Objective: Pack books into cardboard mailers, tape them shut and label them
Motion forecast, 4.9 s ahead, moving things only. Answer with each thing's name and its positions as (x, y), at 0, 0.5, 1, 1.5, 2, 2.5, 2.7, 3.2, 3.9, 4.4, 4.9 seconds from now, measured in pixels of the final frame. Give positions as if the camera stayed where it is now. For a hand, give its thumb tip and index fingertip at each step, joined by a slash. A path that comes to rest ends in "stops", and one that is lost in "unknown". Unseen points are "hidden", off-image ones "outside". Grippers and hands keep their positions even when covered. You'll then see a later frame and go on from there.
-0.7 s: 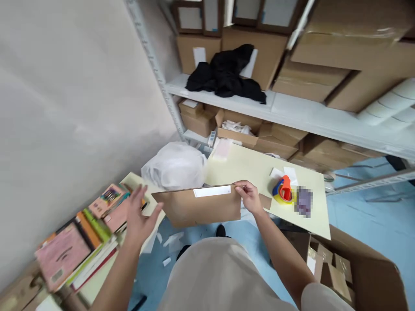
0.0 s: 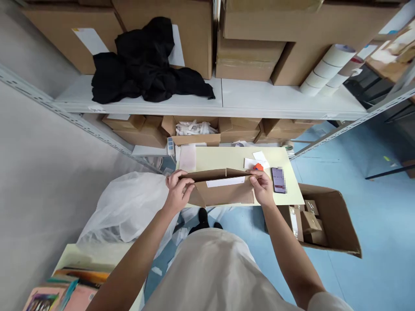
brown cardboard box with white label: (219, 187) (214, 180) (217, 179) (222, 178) (224, 174) (217, 176) (217, 176) (211, 174) (221, 174) (221, 178) (221, 181)
left hand: (192, 184)/(193, 183) (197, 171)/(198, 172) (201, 173)/(203, 173) (199, 178)/(198, 175) (207, 180)/(209, 172) (213, 188)/(207, 184) (210, 188)/(204, 182) (200, 182)/(193, 176) (203, 173)/(194, 159) (204, 178)/(205, 172) (205, 183)/(204, 176)
right hand: (252, 177)/(250, 173) (236, 177)/(236, 173) (240, 182)/(240, 183) (246, 172)/(247, 175) (245, 168)/(247, 170) unknown

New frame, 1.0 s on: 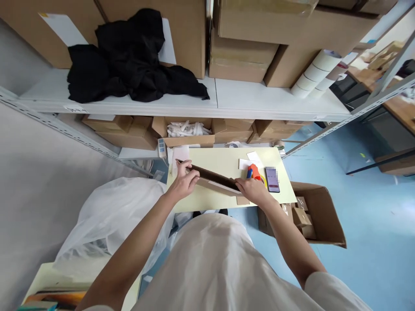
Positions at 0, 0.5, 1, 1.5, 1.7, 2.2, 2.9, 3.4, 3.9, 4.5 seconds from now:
left hand: (197, 177)/(199, 177) (195, 182)/(193, 179) (203, 184)/(205, 175) (210, 192)/(203, 188) (207, 192)/(200, 186) (195, 186)/(188, 180) (199, 177)/(189, 162) (200, 182)/(200, 175) (201, 187)/(199, 179) (214, 186)/(210, 172)
right hand: (237, 185)/(237, 185) (243, 174)/(243, 177) (242, 170)/(243, 172) unknown

